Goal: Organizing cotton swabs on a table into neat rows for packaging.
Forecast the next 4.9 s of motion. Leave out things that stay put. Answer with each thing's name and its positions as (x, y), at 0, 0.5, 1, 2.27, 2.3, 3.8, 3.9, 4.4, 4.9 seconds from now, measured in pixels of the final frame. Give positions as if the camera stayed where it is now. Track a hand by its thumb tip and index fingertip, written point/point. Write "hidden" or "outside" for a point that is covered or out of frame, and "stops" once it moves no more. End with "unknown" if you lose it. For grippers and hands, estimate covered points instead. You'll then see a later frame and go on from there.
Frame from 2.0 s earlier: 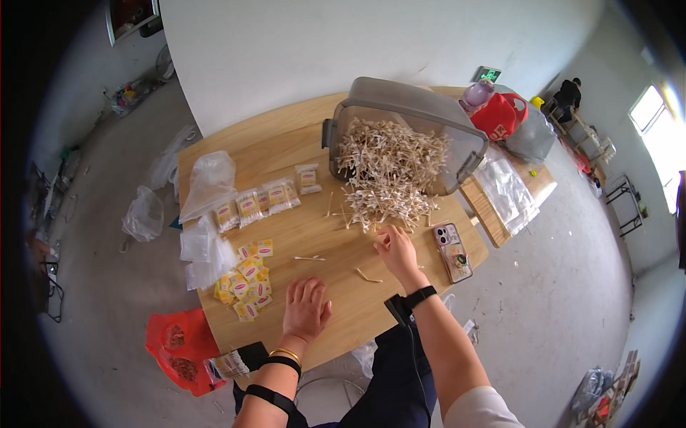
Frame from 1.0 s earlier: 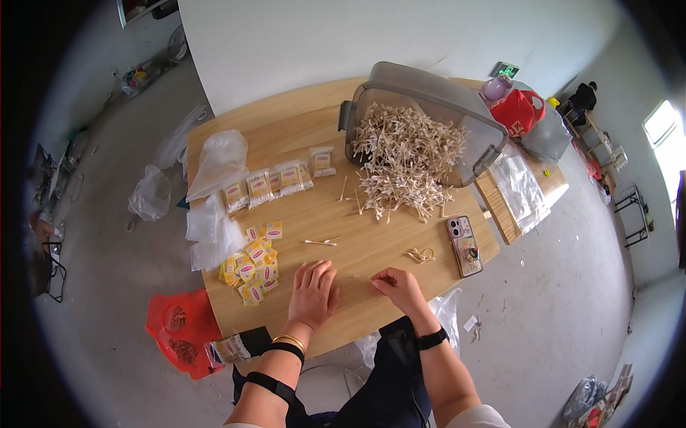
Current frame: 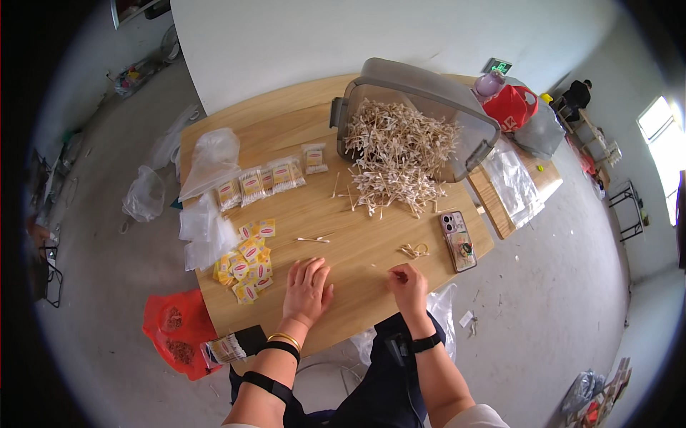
bent wooden cotton swab: (383, 270) (403, 264) (329, 263) hidden hidden hidden hidden hidden hidden
left hand: (329, 287)/(328, 269) (329, 287)/(326, 269) (329, 288)/(323, 265) (333, 287)/(320, 255) (333, 287)/(320, 255) (324, 287)/(322, 266) (325, 288)/(323, 268) (329, 287)/(324, 260) (331, 287)/(323, 261)
right hand: (394, 274)/(395, 271) (413, 270)/(415, 268) (343, 264)/(341, 260) (334, 210)/(335, 189) (333, 210)/(335, 189) (353, 236)/(359, 226) (358, 223)/(364, 217) (362, 206)/(369, 200) (350, 237)/(352, 233)

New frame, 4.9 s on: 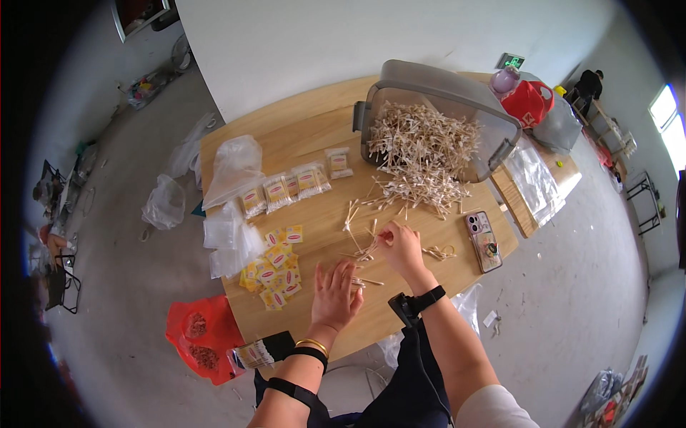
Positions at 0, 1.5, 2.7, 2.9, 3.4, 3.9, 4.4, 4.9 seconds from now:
loose heap of cotton swabs: (420, 190) (420, 190) (387, 200) stops
right hand: (378, 241)/(379, 237) (411, 198)/(423, 172) (398, 173)/(410, 155) (399, 147)/(414, 136) (404, 148)/(408, 150) (390, 156)/(394, 151) (402, 170)/(401, 174) (461, 251)/(463, 246)

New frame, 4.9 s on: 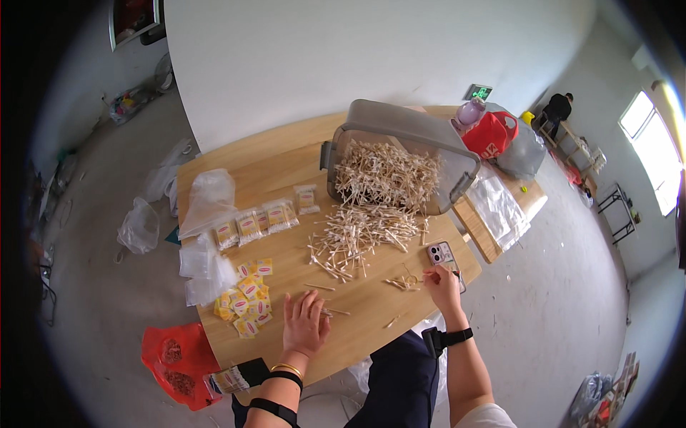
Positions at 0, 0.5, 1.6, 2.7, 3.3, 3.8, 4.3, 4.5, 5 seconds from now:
right hand: (424, 279)/(427, 274) (404, 231)/(403, 224) (411, 198)/(411, 196) (411, 275)/(412, 269) (412, 267)/(409, 263) (412, 287)/(411, 275) (395, 299)/(404, 279) (393, 297)/(399, 283) (395, 291)/(398, 287)

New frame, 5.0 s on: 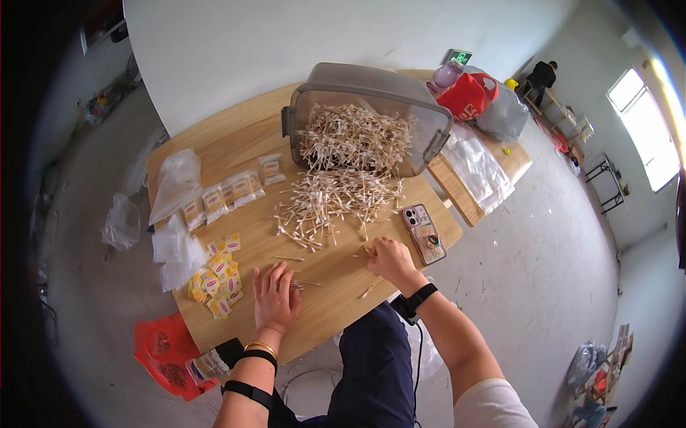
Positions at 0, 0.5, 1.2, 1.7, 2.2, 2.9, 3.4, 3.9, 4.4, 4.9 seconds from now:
small bunch of broken cotton swabs: (370, 253) (390, 254) (234, 371) (199, 408) (182, 412) hidden hidden hidden hidden hidden
left hand: (295, 293)/(291, 272) (298, 289)/(288, 267) (217, 364)/(222, 361) (174, 397)/(179, 387) (177, 416)/(165, 389) (198, 401)/(210, 397) (192, 379)/(177, 368) (308, 332)/(300, 307) (298, 328)/(289, 305) (293, 346)/(290, 333)
right hand: (372, 259)/(376, 254) (385, 247)/(388, 254) (233, 379)/(228, 369) (220, 398)/(217, 393) (257, 367)/(256, 360) (349, 332)/(350, 330) (355, 330)/(355, 324) (374, 290)/(375, 281) (351, 266)/(353, 262) (346, 278)/(349, 277)

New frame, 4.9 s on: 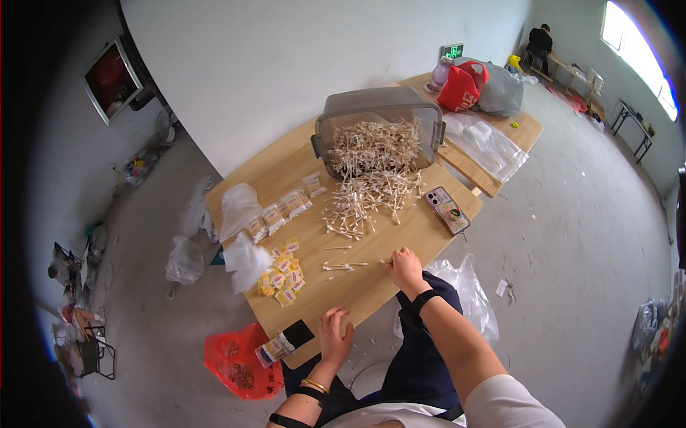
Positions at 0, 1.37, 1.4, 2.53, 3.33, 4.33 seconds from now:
left hand: (348, 326)/(345, 313) (256, 338)/(256, 332) (272, 333)/(269, 326) (350, 283)/(337, 261) stops
right hand: (388, 263)/(390, 262) (376, 308)/(377, 305) (374, 306)/(375, 303) (353, 240)/(353, 234) (346, 249)/(348, 246) (345, 250)/(347, 249)

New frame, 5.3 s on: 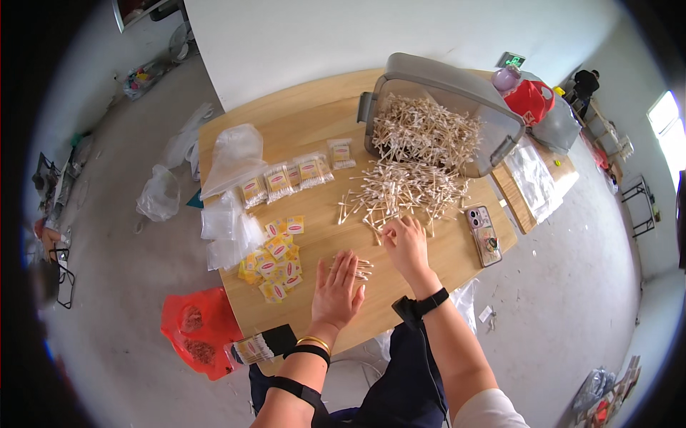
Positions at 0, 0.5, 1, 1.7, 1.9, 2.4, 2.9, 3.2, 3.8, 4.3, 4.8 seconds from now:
bent wooden cotton swab: hidden hidden hidden hidden hidden hidden (334, 224) (393, 255) stops
right hand: (384, 238)/(386, 235) (391, 252)/(394, 249) (385, 250)/(390, 245) (345, 209)/(350, 204) (351, 237)/(351, 235) (406, 247)/(409, 242) (346, 228)/(352, 224) (405, 261)/(407, 259) (398, 231)/(403, 229) (418, 236)/(418, 231) (418, 237)/(419, 234)

